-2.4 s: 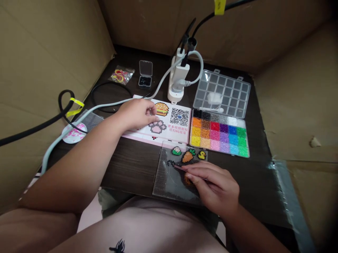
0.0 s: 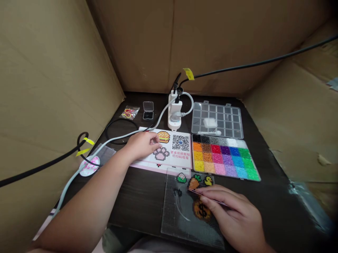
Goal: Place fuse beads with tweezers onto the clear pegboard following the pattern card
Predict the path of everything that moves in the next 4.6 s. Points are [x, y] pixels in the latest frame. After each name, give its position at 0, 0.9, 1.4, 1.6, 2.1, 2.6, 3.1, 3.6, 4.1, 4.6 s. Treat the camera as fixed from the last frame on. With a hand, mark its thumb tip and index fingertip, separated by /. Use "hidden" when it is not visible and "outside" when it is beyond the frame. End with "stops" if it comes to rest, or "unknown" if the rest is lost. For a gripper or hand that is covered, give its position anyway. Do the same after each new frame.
pink tweezers: [211, 199] [211, 199] [208, 205] [208, 203] [242, 182] [231, 143] [224, 140] [219, 139] [218, 140] [229, 147]
right hand: [203, 194]/[199, 198] [204, 196]/[200, 196] [202, 201]/[197, 203] [202, 201]/[198, 203] [233, 174]/[232, 174] [219, 138]/[222, 137] [213, 136]/[213, 137] [210, 137]/[208, 137] [208, 136]/[208, 137] [216, 144]/[217, 144]

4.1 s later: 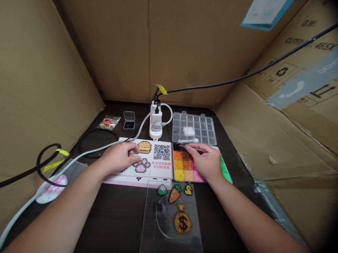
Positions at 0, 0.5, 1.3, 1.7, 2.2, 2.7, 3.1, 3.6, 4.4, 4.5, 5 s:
pink tweezers: [194, 148] [202, 156] [193, 206] [178, 212] [177, 212] [177, 212] [205, 177] [195, 150] stops
right hand: [186, 145]/[186, 146] [192, 153]/[193, 153] [181, 204]/[179, 206] [171, 211]/[168, 214] [170, 211]/[165, 212] [169, 212]/[164, 212] [195, 173]/[194, 172] [186, 148]/[186, 149] [187, 146]/[187, 147] stops

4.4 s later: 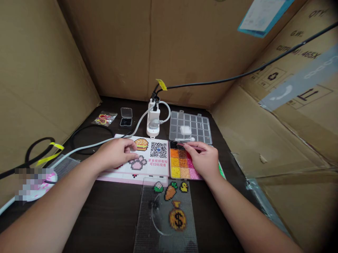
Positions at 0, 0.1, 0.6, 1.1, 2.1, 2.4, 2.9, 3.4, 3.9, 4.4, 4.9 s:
pink tweezers: [191, 146] [191, 146] [193, 147] [190, 147] [188, 148] [188, 147] [200, 149] [191, 202] [177, 210] [176, 212] [177, 209]
right hand: [184, 144]/[184, 145] [184, 144]/[183, 145] [185, 144]/[186, 144] [184, 145]/[183, 146] [181, 146]/[180, 146] [181, 145]/[181, 146] [188, 146]/[190, 146] [181, 201]/[181, 200] [171, 208]/[168, 211] [169, 208]/[166, 211] [171, 207]/[169, 210]

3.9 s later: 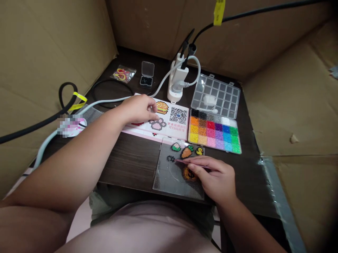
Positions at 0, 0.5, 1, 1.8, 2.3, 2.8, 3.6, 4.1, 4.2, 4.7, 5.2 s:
pink tweezers: [194, 164] [194, 165] [196, 163] [229, 133] [231, 132] [215, 139] [201, 147] [203, 146] [203, 145] [206, 143] [207, 144]
right hand: [189, 162]/[186, 164] [187, 162]/[184, 163] [189, 162]/[188, 163] [214, 132]/[216, 128] [218, 129]/[220, 126] [204, 138]/[205, 138] [195, 147]/[195, 147] [196, 146]/[196, 145] [196, 146]/[196, 145] [198, 144]/[197, 145] [198, 144]/[197, 144]

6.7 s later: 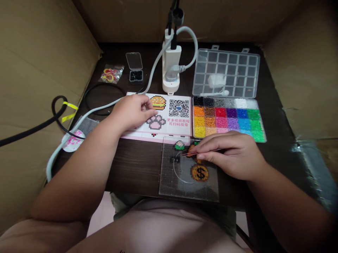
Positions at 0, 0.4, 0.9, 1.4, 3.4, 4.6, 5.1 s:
pink tweezers: [203, 153] [206, 151] [220, 140] [228, 145] hidden [198, 180] [198, 178]
right hand: [195, 156]/[194, 156] [199, 153]/[197, 150] [204, 141]/[207, 140] [209, 140]/[210, 139] unknown

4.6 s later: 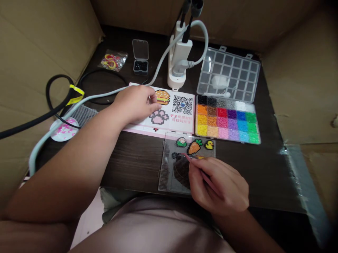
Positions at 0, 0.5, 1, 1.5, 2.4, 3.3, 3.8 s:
pink tweezers: [204, 176] [204, 174] [204, 173] [204, 172] [239, 155] [218, 153] [213, 159]

